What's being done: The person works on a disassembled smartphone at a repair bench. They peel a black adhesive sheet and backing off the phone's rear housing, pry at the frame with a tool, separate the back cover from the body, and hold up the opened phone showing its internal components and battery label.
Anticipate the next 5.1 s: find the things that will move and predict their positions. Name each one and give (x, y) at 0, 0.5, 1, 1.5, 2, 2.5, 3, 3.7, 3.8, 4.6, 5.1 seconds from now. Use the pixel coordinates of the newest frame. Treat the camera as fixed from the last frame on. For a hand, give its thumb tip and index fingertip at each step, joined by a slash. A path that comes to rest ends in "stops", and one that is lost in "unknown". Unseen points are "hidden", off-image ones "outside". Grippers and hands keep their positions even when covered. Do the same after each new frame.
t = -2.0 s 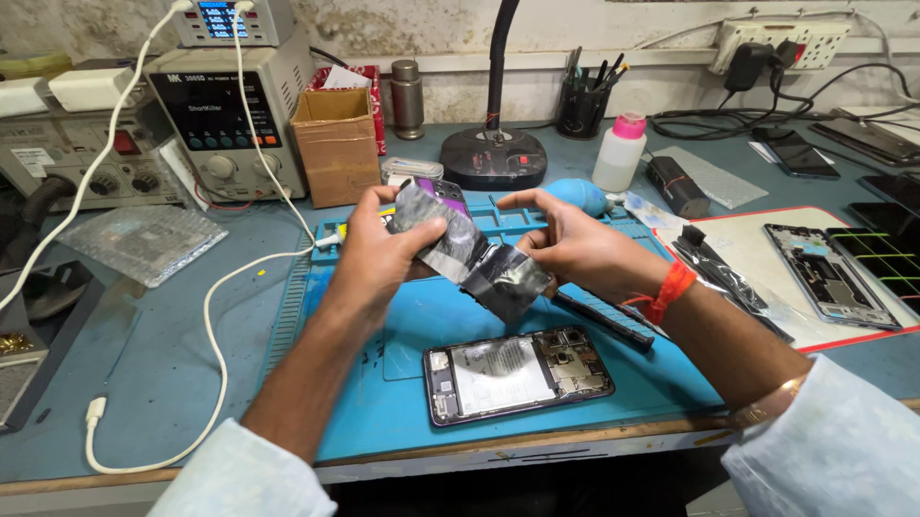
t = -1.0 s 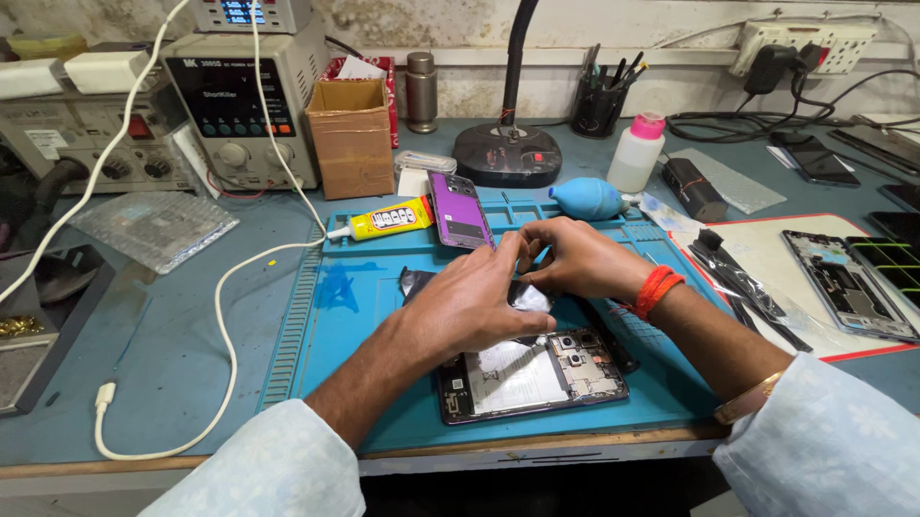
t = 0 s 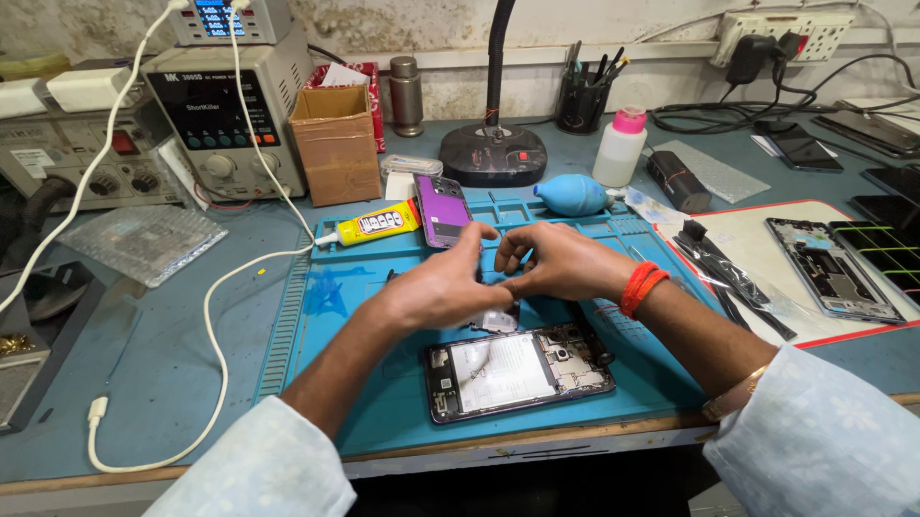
black motherboard cover with graphite sheet: (486, 309) (462, 299) (459, 298) (457, 300) (458, 299) (457, 301) (450, 302) (440, 299) (434, 299) (430, 298) (424, 297)
left hand: (503, 301)/(486, 235) (460, 297)/(458, 243) (460, 297)/(452, 238) (456, 295)/(441, 232) (450, 293)/(441, 238) (454, 299)/(432, 228) (441, 308)/(436, 255) (413, 309)/(425, 278) (408, 304)/(420, 276) (402, 305)/(414, 255) (400, 305)/(418, 257)
right hand: (503, 295)/(506, 269) (495, 303)/(496, 277) (486, 327)/(478, 291) (489, 328)/(467, 295) (488, 329)/(468, 296) (489, 329)/(473, 311) (485, 328)/(476, 311) (462, 341)/(454, 293) (452, 342)/(441, 292) (437, 335)/(441, 280) (428, 348)/(426, 291)

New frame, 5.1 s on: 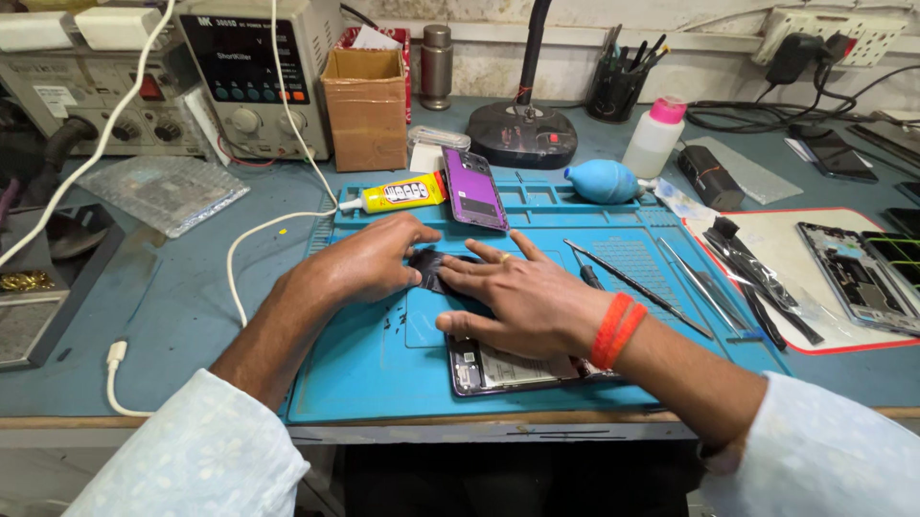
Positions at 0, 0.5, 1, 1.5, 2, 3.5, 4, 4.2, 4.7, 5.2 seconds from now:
black motherboard cover with graphite sheet: (443, 273) (462, 275) (480, 281) (478, 272) (448, 260) stops
opened smartphone with white battery label: (539, 358) (539, 358) (539, 358) (539, 358) (539, 358) (527, 284) (526, 285) (532, 286) stops
left hand: (413, 281)/(434, 234) (424, 270)/(440, 228) (477, 308)/(488, 243) (469, 301)/(466, 245) (538, 366)/(532, 287) (530, 289)/(511, 269) (532, 295)/(508, 274) (536, 299)/(515, 275) (528, 304)/(515, 268) (538, 296)/(511, 267)
right hand: (443, 325)/(442, 268) (495, 308)/(481, 286) (539, 285)/(533, 244) (576, 277)/(569, 231) (591, 306)/(590, 274) (566, 278)/(571, 247) (560, 273)/(570, 248) (566, 259)/(581, 245) (524, 287)/(521, 252) (540, 289)/(517, 252)

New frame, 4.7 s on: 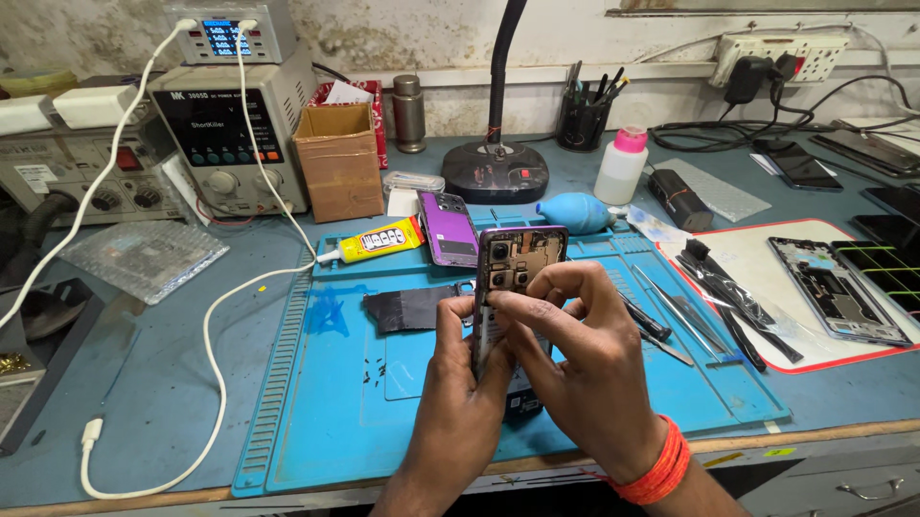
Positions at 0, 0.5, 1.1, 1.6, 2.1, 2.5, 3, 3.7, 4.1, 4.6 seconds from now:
left hand: (512, 341)/(496, 305) (520, 332)/(492, 304) (527, 332)/(498, 307) (518, 332)/(497, 304) (498, 329)/(477, 278) (498, 331)/(483, 284) (499, 332)/(482, 287) (487, 323)/(489, 287) (490, 340)/(488, 280) (502, 368)/(482, 282)
right hand: (504, 325)/(496, 292) (519, 326)/(492, 293) (530, 301)/(499, 294) (554, 320)/(562, 276) (537, 351)/(527, 322) (539, 352)/(529, 326) (540, 353)/(532, 327) (539, 352)/(531, 325) stops

